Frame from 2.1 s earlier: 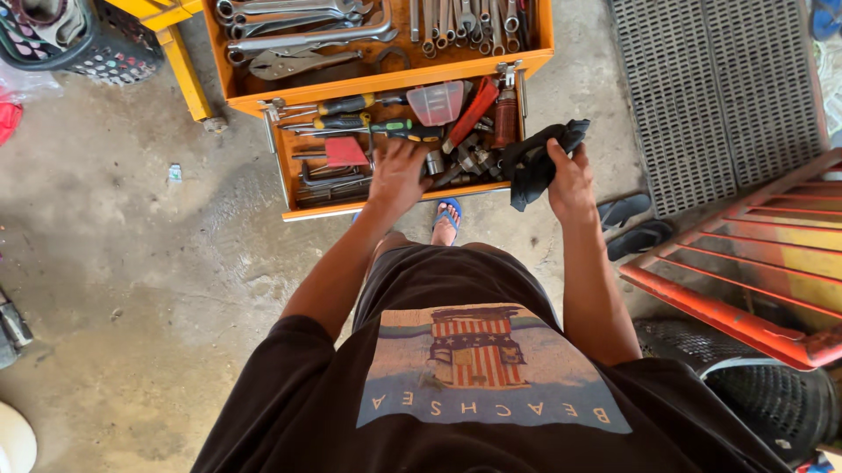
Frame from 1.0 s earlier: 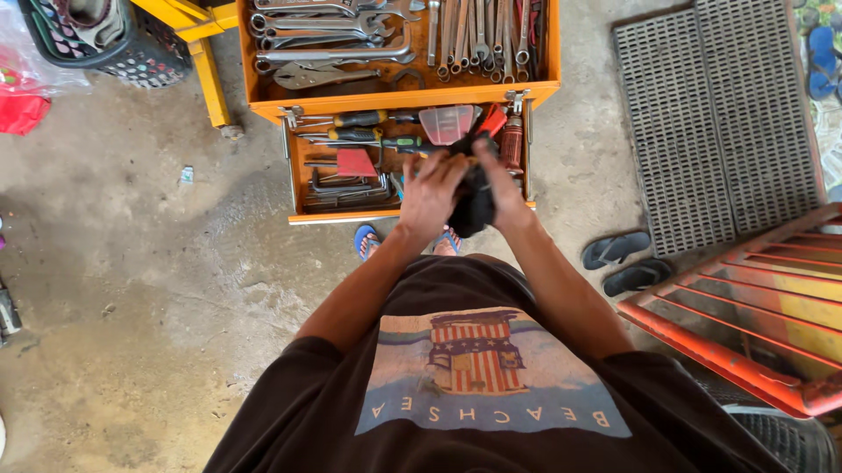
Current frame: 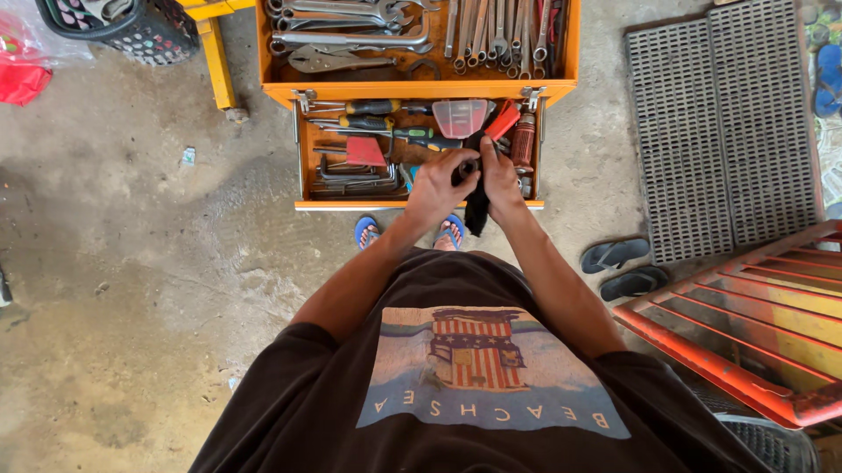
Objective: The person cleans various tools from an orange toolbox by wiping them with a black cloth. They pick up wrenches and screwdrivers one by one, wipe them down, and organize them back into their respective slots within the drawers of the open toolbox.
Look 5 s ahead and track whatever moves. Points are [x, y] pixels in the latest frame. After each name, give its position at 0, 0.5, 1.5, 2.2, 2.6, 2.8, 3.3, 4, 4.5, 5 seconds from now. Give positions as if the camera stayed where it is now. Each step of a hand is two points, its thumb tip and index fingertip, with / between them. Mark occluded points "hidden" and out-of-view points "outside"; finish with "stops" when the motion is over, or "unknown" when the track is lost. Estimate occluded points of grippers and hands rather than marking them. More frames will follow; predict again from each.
black cloth: [476, 194] [481, 170] [504, 185] [521, 171] [517, 138] [480, 112] [440, 140] [460, 162] [490, 123] [469, 105]
red-handled wire brush: [503, 121] [503, 121] [503, 121] [484, 128] [453, 137] [450, 139] [452, 120] [448, 137] [452, 139] [459, 144]
left hand: [477, 171]/[473, 150] [465, 168]/[466, 150] [462, 131]/[463, 122] [475, 128]/[475, 132] [452, 138]/[463, 128] [440, 124]/[460, 127] [429, 125]/[447, 132] [434, 122]/[452, 129] [437, 121]/[455, 120] [451, 108]/[470, 120]
right hand: [490, 138]/[474, 151] [491, 141]/[499, 138] [524, 162]/[535, 164] [537, 167]/[537, 155] [531, 133]/[537, 105] [493, 135]/[489, 103] [463, 156]/[450, 134] [480, 152]/[466, 135] [497, 131]/[493, 107] [487, 139]/[471, 114]

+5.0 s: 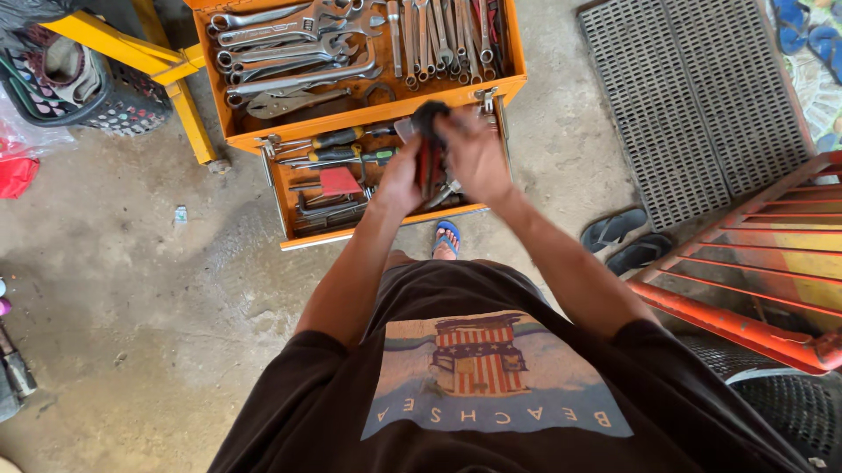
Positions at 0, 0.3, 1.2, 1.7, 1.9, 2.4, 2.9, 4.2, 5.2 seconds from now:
black cloth: [432, 124] [442, 129] [444, 156] [504, 199] [505, 201] [500, 174] [459, 190] [415, 208] [388, 169]
red-handled wire brush: [426, 163] [417, 155] [431, 164] [456, 144] [458, 135] [505, 137] stops
left hand: [417, 129]/[438, 136] [403, 133]/[421, 126] [425, 134]/[441, 136] [456, 138]/[453, 130] [453, 140]/[445, 132] [398, 139]/[398, 134] [376, 172]/[380, 152] [335, 198]/[341, 191] [348, 185]/[356, 180]
right hand: [456, 151]/[435, 132] [442, 139]/[436, 120] [458, 172]/[445, 149] [515, 185]/[511, 164] [516, 188]/[513, 167] [516, 167]/[513, 153] [472, 178]/[470, 165] [423, 201]/[431, 183] [403, 178]/[386, 155]

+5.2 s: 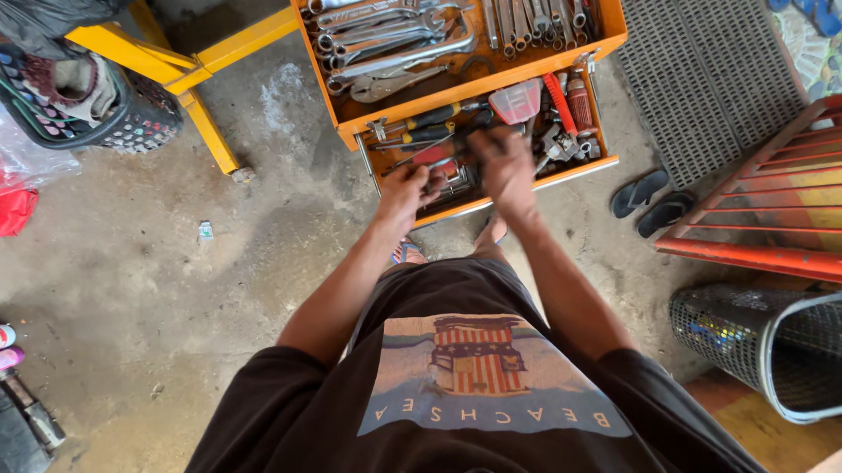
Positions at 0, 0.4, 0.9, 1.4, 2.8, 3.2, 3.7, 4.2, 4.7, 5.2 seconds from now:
black cloth: [479, 147] [444, 156] [475, 140] [505, 126] [446, 150] [464, 150] [514, 124] [496, 182] stops
long dark hex key: [442, 163] [432, 185] [469, 168] [474, 161] [423, 147] [435, 146] [424, 159] [421, 161] hidden hidden
left hand: [424, 171]/[430, 165] [428, 176]/[435, 176] [448, 179]/[441, 184] [449, 173]/[453, 181] [426, 158]/[415, 145] [422, 155]/[418, 152] [407, 171]/[408, 181] [404, 164]/[397, 170] [410, 182]/[413, 176] [396, 181]/[396, 167]
right hand: [494, 155]/[479, 133] [462, 160]/[454, 149] [506, 133]/[488, 106] [524, 91]/[516, 89] [449, 132]/[452, 127] [476, 115]/[475, 108] [537, 98]/[535, 97] [519, 151]/[512, 151] [507, 158]/[503, 160] [507, 159]/[506, 156]

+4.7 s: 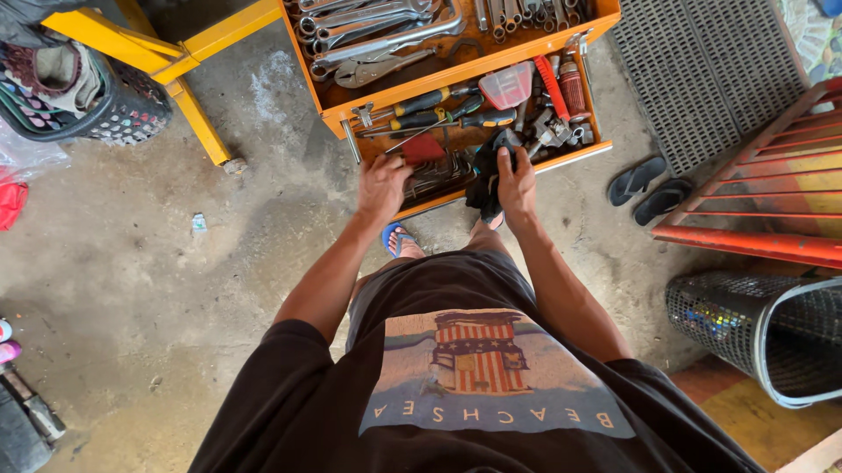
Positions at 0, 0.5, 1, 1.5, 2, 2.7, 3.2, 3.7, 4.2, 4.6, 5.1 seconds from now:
black cloth: [487, 176] [489, 178] [484, 179] [447, 166] [463, 128] [442, 149] [434, 175] [444, 176] [507, 128] [490, 168] [490, 171]
metal hex key: hidden hidden [431, 178] [432, 180] [443, 172] [428, 173] [411, 141] [407, 145] [396, 159] hidden hidden
left hand: [407, 177]/[409, 170] [392, 176]/[391, 162] [414, 192]/[421, 184] [434, 181]/[439, 167] [445, 177]/[447, 173] [428, 175]/[431, 168] [411, 140]/[413, 130] [402, 145]/[403, 142] [391, 166]/[393, 170] [388, 185]/[394, 174] [399, 189]/[398, 190]
right hand: [503, 150]/[499, 152] [504, 150]/[503, 147] [499, 153]/[496, 149] [451, 154]/[449, 141] [477, 118]/[471, 116] [452, 130]/[445, 122] [431, 154]/[430, 149] [439, 161]/[438, 149] [515, 104]/[521, 102] [499, 142]/[508, 139] [512, 146]/[509, 145]

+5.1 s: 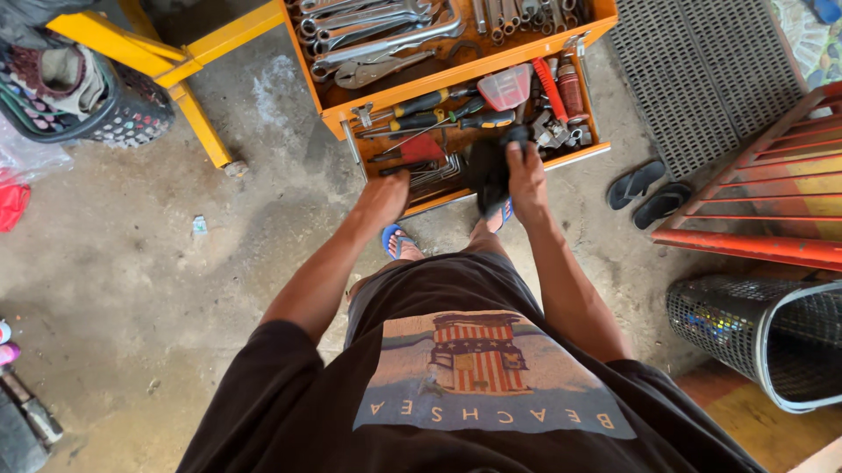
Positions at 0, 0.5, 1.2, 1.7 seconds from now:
black cloth: [492, 168] [432, 165] [466, 121] [436, 139]
dark hex key: [405, 168] [414, 170] [442, 169] [413, 107]
left hand: [401, 187]/[400, 188] [427, 186]/[428, 180] [437, 163]/[440, 162] [420, 123]/[411, 125]
right hand: [514, 142]/[511, 142] [445, 170]/[451, 149] [502, 99]/[467, 94] [437, 144]/[445, 128]

